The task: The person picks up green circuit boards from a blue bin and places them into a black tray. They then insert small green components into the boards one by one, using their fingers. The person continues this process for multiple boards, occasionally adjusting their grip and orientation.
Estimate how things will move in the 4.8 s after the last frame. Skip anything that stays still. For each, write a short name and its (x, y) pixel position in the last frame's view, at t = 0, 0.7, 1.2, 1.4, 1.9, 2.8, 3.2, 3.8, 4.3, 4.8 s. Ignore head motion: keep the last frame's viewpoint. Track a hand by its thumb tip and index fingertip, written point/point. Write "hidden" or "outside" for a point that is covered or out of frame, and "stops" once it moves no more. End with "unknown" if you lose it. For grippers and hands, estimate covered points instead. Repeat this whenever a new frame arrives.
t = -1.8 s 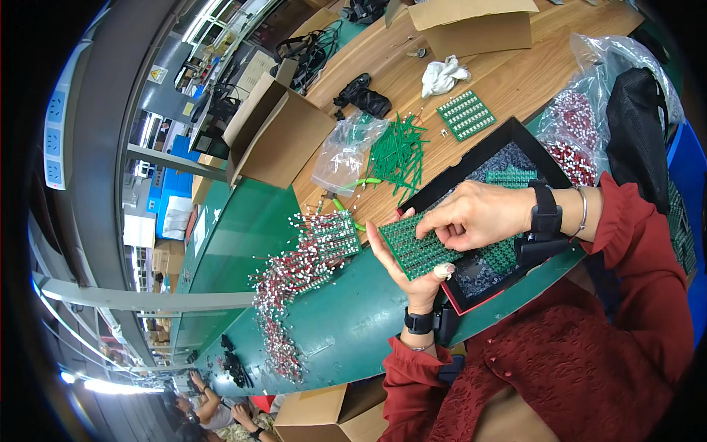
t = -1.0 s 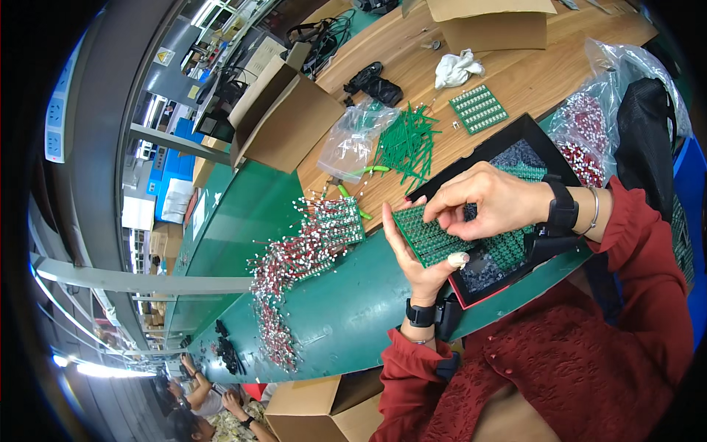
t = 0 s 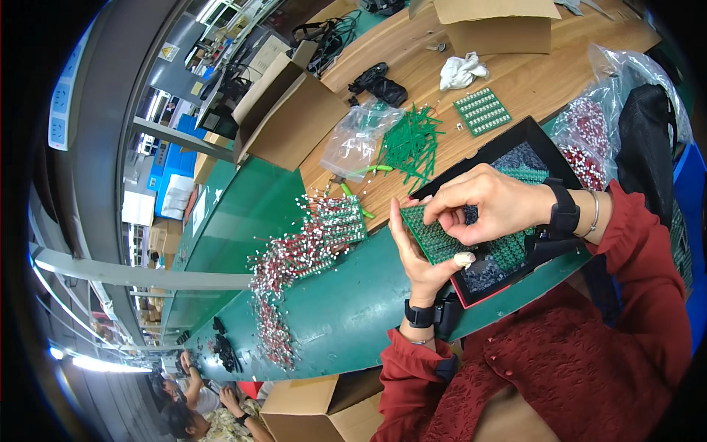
right hand: (453, 233)/(429, 222) (447, 234)/(423, 222) (449, 238)/(431, 230) (447, 250)/(423, 243) (454, 243)/(433, 236) (458, 239)/(439, 231) (464, 242)/(449, 237) (463, 234)/(440, 223) (465, 244)/(446, 239) (473, 238)/(448, 230)

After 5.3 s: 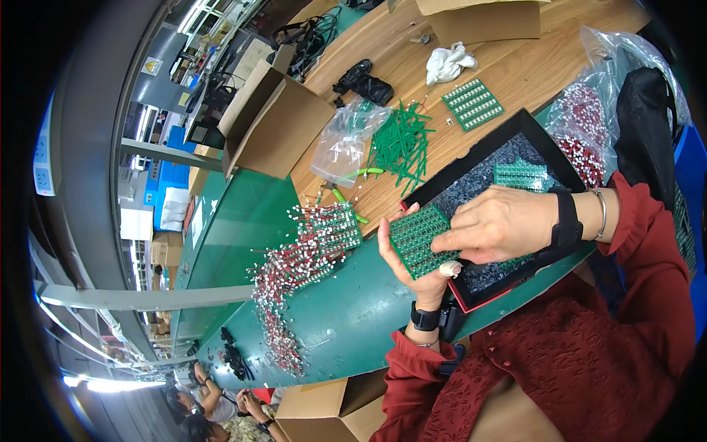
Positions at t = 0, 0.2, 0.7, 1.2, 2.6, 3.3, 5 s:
green circuit board panel: (424, 241) (424, 241) (426, 242) (431, 242) (435, 238) (439, 234) (442, 233)
left hand: (469, 266)/(377, 218) (473, 267)/(380, 218) (474, 268)/(388, 213) (475, 272)/(395, 212) (483, 257)/(404, 206) (483, 255)/(408, 203) (479, 249)/(389, 209)
right hand: (470, 252)/(443, 247) (470, 257)/(438, 255) (466, 252)/(427, 240) (462, 257)/(445, 249) (460, 255)/(444, 245) (464, 248)/(441, 233) (464, 271)/(405, 197)

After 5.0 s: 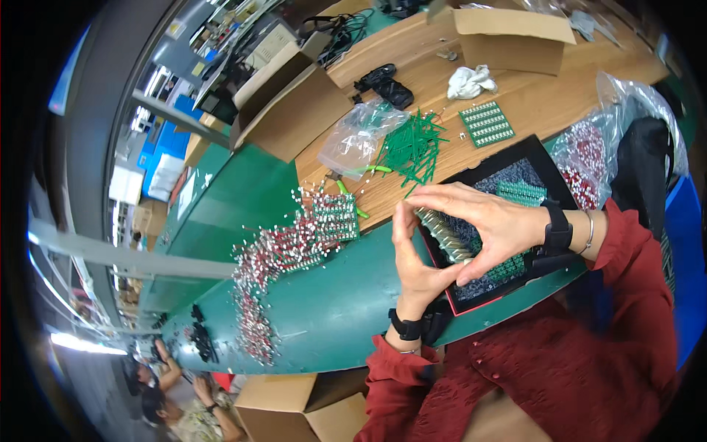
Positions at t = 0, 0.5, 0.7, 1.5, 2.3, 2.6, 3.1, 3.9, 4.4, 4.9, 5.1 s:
green circuit board panel: (444, 235) (461, 215) (463, 206) (498, 223) (503, 211) (507, 202) (507, 197) (498, 218) stops
left hand: (475, 257)/(396, 205) (499, 250)/(421, 184) (504, 252)/(423, 184) (473, 214)/(463, 204) (478, 219)/(471, 219) (478, 223)/(470, 222) (480, 226)/(469, 221) (487, 232)/(476, 232) (485, 229)/(478, 227) stops
right hand: (460, 274)/(417, 194) (479, 251)/(434, 165) (480, 236)/(436, 147) (520, 238)/(463, 170) (535, 210)/(468, 149) (538, 192)/(474, 138) (544, 191)/(478, 129) (525, 223)/(465, 149) (524, 228)/(464, 152) (523, 236)/(463, 157) (528, 232)/(464, 155)

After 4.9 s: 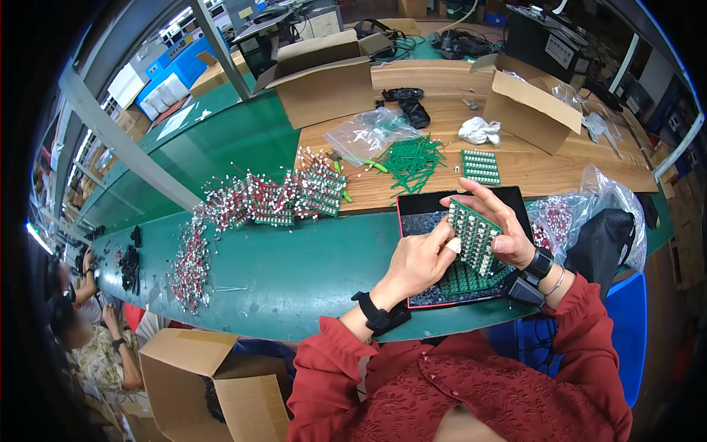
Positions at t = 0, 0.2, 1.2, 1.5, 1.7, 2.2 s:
green circuit board panel: (473, 236) (474, 235) (469, 242) (467, 246) (463, 248) (465, 241)
right hand: (494, 247)/(459, 179) (500, 244)/(460, 178) (488, 257)/(452, 185) (484, 264)/(450, 189) (478, 268)/(446, 195) (481, 253)/(449, 186)

